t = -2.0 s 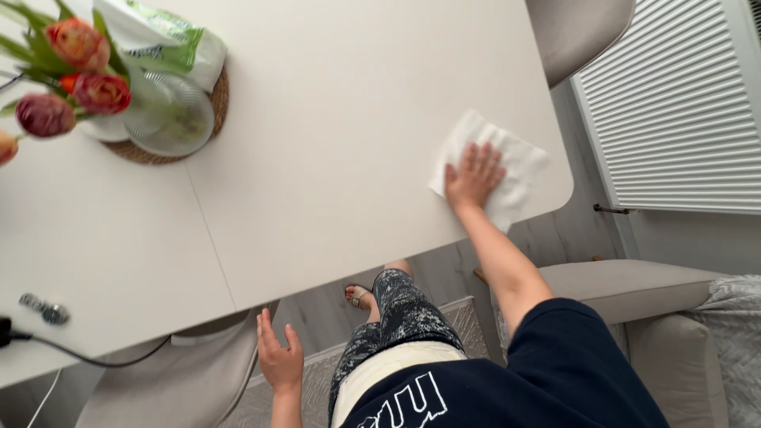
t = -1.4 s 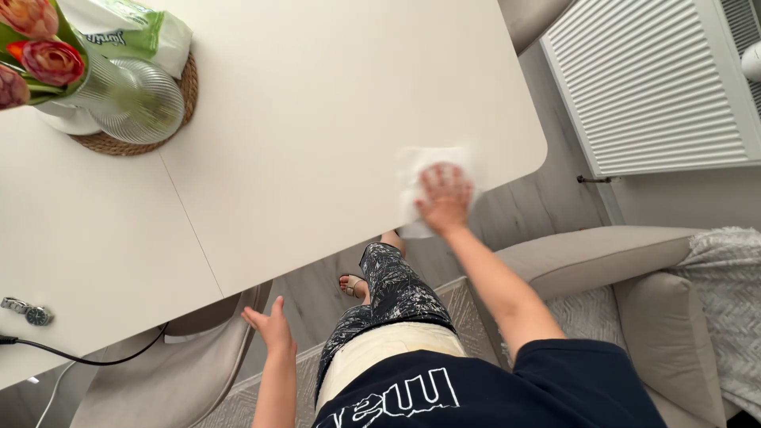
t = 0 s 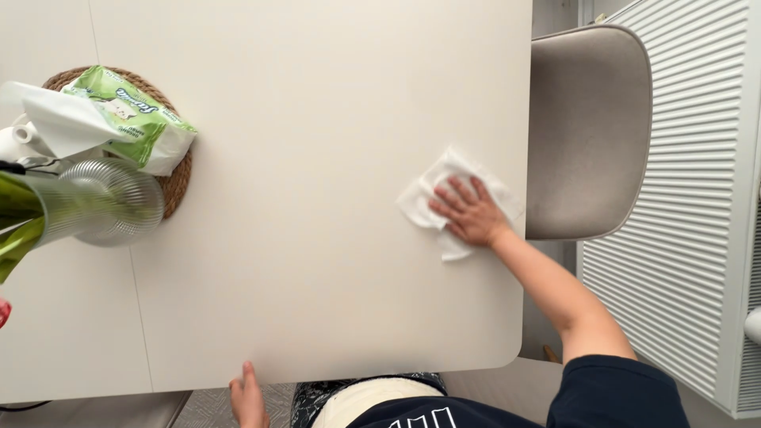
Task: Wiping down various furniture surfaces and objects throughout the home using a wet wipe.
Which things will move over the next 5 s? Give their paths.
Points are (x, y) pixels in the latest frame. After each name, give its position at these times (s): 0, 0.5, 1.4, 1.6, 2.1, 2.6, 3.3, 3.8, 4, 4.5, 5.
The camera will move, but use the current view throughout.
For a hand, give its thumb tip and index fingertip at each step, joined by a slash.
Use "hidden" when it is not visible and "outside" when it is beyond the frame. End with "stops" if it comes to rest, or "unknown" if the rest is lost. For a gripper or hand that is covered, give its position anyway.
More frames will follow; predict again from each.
white wet wipe: (454, 202) (431, 41) (153, 357) (92, 363) (46, 379) outside outside outside outside outside outside
left hand: (247, 360)/(248, 370) (233, 371)/(249, 381) outside outside outside outside outside outside outside outside outside
right hand: (443, 225)/(429, 201) (388, 52)/(410, 16) (139, 396)/(119, 358) (72, 393)/(58, 354) (18, 395)/(21, 374) outside outside outside outside outside outside

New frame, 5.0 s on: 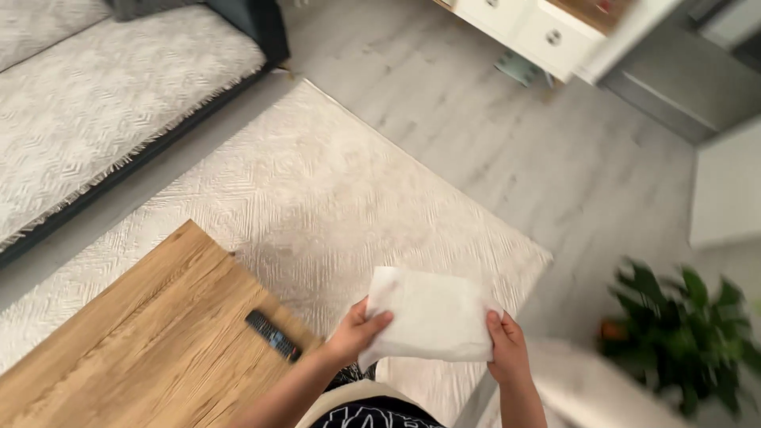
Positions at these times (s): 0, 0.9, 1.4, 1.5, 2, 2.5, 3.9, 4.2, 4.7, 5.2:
white wet wipe: (430, 315) outside outside outside outside outside outside outside outside outside
left hand: (390, 313)/(396, 302) outside outside outside outside outside outside outside outside outside
right hand: (492, 314)/(477, 308) outside outside outside outside outside outside outside outside outside

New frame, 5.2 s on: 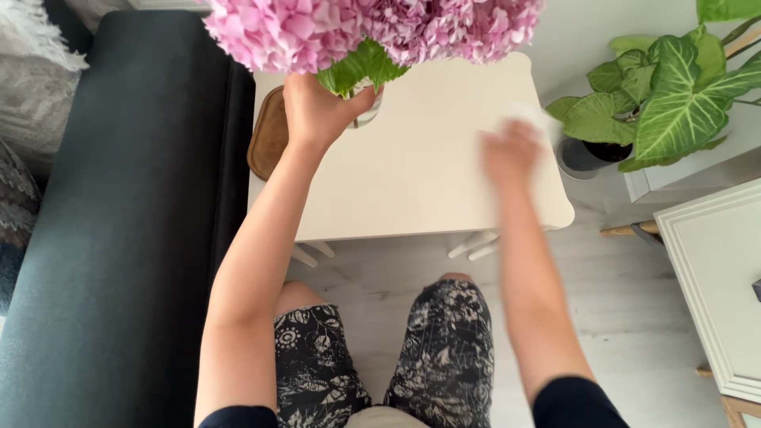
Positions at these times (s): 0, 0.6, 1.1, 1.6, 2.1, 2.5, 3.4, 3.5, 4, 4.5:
white wet wipe: (523, 131) (404, 115) (542, 112) (491, 205) (562, 188) (434, 203) (352, 151) (354, 127) hidden hidden
glass vase of pink hydrangeas: (363, 36) (335, 41) (389, 50) (419, 59) (444, 77) stops
oval wooden tray: (270, 134) (270, 134) (270, 134) (270, 134) (270, 134) (270, 134) (260, 143) (245, 143) (222, 144) (267, 136)
left hand: (375, 89)/(342, 54) (351, 117)/(321, 82) (400, 126)/(370, 93) (429, 120)/(402, 94) (378, 136)/(316, 103) (264, 240)/(236, 220) (299, 173)/(222, 152) (296, 182)/(215, 170) (297, 191)/(212, 177) (311, 159)/(236, 133)
right hand: (480, 136)/(510, 121) (371, 122)/(373, 107) (509, 112)/(529, 95) (449, 237)/(467, 196) (520, 207)/(542, 178) (386, 229)/(417, 194) (327, 174)/(346, 143) (330, 136)/(356, 108) (279, 174)/(266, 154) (320, 259)/(299, 248)

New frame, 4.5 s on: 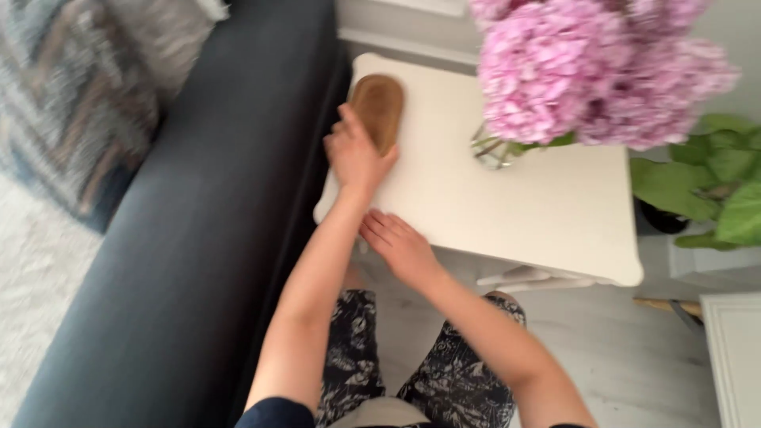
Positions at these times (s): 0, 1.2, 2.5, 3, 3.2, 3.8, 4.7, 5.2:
oval wooden tray: (376, 114) (650, 0) hidden hidden hidden hidden hidden hidden
left hand: (396, 146)/(339, 103) outside outside outside outside outside outside unknown
right hand: (384, 244)/(368, 228) outside outside outside outside outside outside unknown

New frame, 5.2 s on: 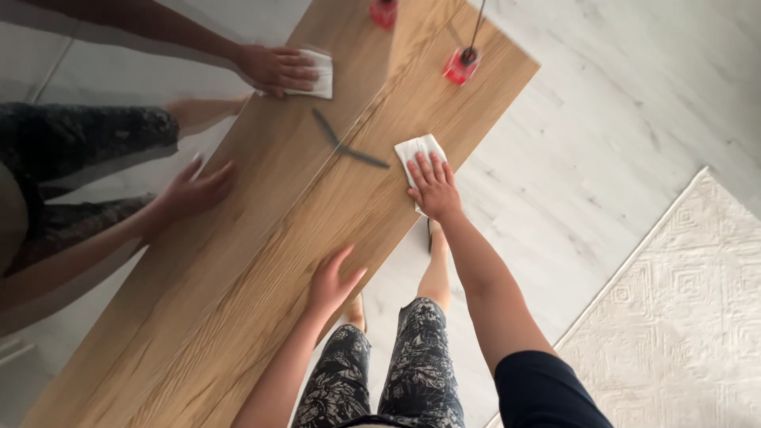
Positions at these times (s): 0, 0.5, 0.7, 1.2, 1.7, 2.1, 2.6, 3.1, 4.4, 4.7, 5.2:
white wet wipe: (421, 164) (427, 125) (481, 89) (507, 67) (503, 55) (499, 49) (498, 46) (505, 61) (403, 65) outside (502, 26)
red reed diffuser bottle: (461, 67) (459, 65) (458, 58) (448, 117) (428, 58) (429, 36) (435, 31) (435, 31) (446, 73) (442, 60) (443, 36)
left hand: (363, 269)/(351, 245) (480, 67)/(451, 39) (475, 60)/(453, 36) (465, 117)/(440, 92) (445, 59)/(421, 40) (446, 39)/(417, 20) (456, 135)/(407, 108) (456, 134)/(405, 114) (455, 86)/(431, 57) (459, 66)/(428, 54) (458, 42)/(428, 33)
right hand: (408, 188)/(410, 159) (448, 158)/(430, 134) (472, 115)/(455, 91) (488, 97)/(494, 64) (501, 69)/(493, 61) (499, 64)/(492, 59) (501, 63)/(493, 63) (504, 69)/(495, 69) (427, 86)/(399, 59) outside (499, 52)/(493, 15)

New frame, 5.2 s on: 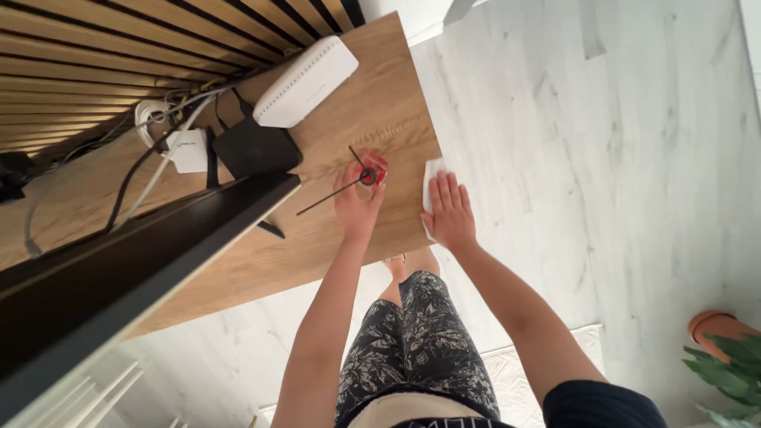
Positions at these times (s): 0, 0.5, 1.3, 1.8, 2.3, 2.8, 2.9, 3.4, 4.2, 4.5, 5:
white wet wipe: (436, 190) (337, 257) outside outside outside outside outside outside outside outside outside
left hand: (382, 187)/(355, 166) (342, 306)/(321, 289) (550, 285)/(535, 254) outside outside outside outside outside outside outside outside
right hand: (420, 210)/(434, 176) (356, 271)/(334, 259) outside outside outside outside outside outside outside outside outside

